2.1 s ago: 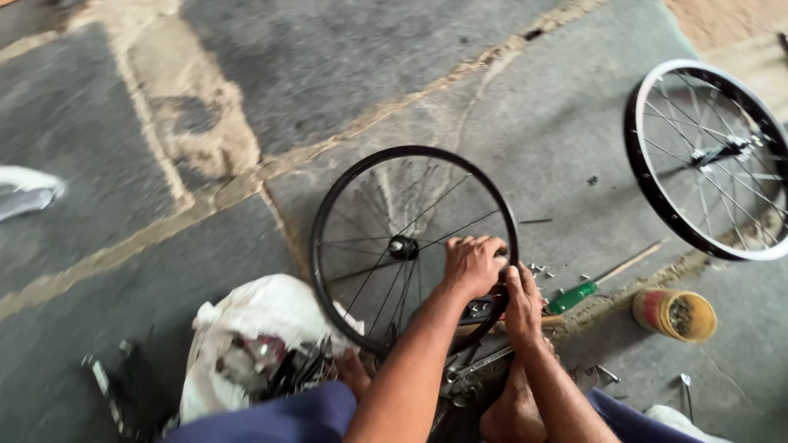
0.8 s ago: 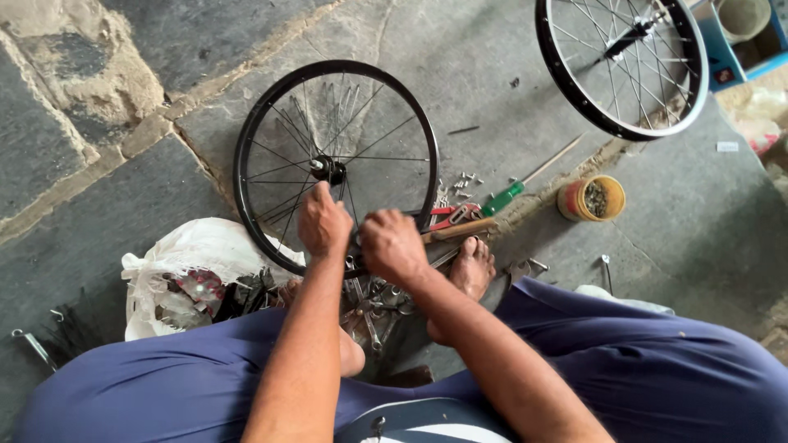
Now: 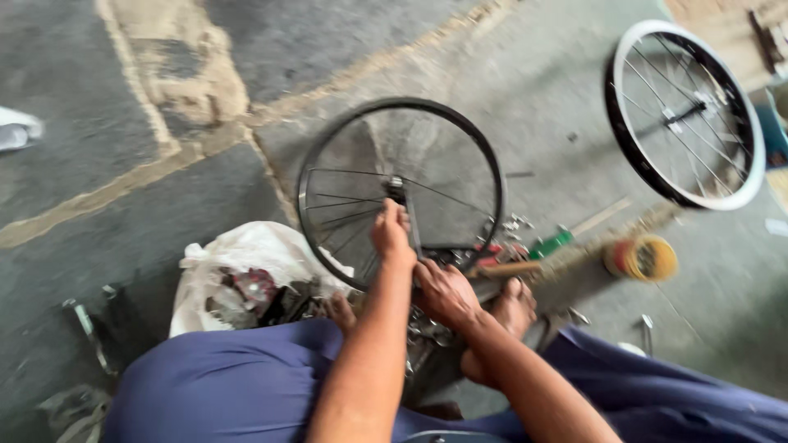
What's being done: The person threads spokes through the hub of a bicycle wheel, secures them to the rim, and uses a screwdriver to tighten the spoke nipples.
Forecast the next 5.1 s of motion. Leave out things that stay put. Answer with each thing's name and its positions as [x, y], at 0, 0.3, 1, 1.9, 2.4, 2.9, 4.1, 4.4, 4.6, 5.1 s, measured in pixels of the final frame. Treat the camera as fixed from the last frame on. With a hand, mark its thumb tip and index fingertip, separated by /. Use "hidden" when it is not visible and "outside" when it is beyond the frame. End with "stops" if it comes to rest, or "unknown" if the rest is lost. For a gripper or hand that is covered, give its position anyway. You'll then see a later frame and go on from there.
black spoked bicycle wheel: [400, 196] [411, 197] [409, 200] [421, 199] [416, 200] [418, 197] [410, 198] [414, 197] [407, 198] [406, 194]
left hand: [387, 198]/[399, 207] [397, 192]/[400, 190] [388, 198]/[375, 194] [404, 214]/[392, 208] [385, 209]/[369, 199] [389, 206]/[385, 203] [448, 236]/[444, 237] [463, 225]/[459, 221] [468, 215]/[463, 213] [472, 214]/[477, 217]
right hand: [412, 296]/[414, 267] [417, 303]/[419, 268] [421, 304]/[427, 265] [434, 304]/[434, 267] [434, 302]/[436, 267] [428, 304]/[432, 270] [437, 297]/[444, 268] [483, 239]/[489, 227] [485, 243]/[487, 228] [480, 252]/[478, 240]

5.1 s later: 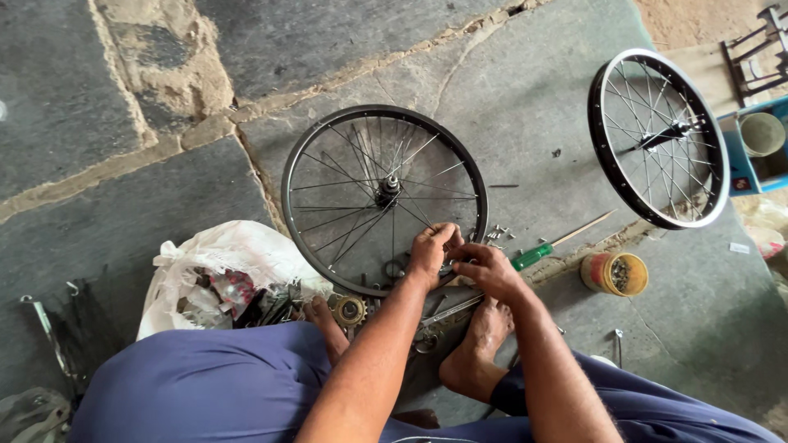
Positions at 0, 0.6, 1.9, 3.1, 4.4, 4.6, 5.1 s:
left hand: [450, 225]/[455, 228] [468, 239]/[464, 245] [475, 228]/[480, 234] [477, 229]/[478, 232] [476, 218]/[476, 222] [473, 222]/[470, 234] [473, 219]/[469, 230]
right hand: [458, 264]/[455, 251] [511, 237]/[507, 233] [490, 244]/[501, 238] [487, 243]/[487, 235] [482, 236]/[485, 228] stops

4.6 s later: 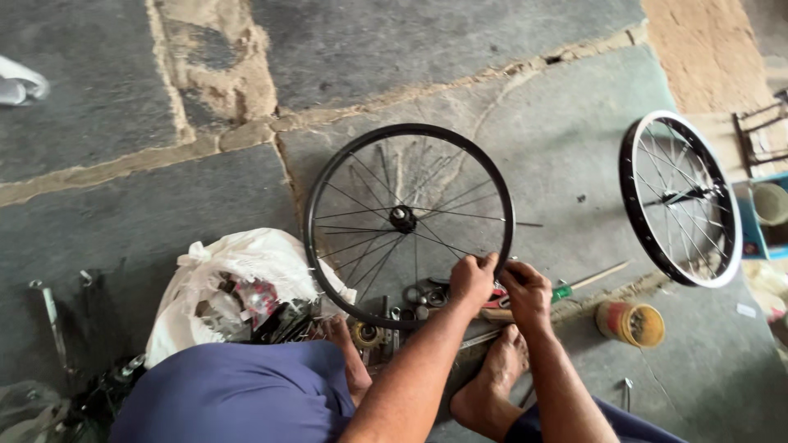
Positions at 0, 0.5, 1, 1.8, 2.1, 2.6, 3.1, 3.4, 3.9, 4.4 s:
left hand: [494, 256]/[488, 267] [493, 253]/[487, 263] [491, 257]/[491, 263] [487, 257]/[481, 267] [478, 264]/[466, 273] [469, 292]/[462, 288] [483, 271]/[480, 266] [481, 270]/[480, 266] [482, 271]/[479, 266] [472, 259]/[467, 265]
right hand: [502, 272]/[502, 264] [500, 270]/[500, 263] [512, 267]/[511, 258] [553, 285]/[559, 282] [520, 263]/[519, 263] [521, 259]/[521, 255] [507, 287]/[513, 282] [498, 293]/[506, 288] [498, 290]/[508, 286] [491, 289]/[493, 280]

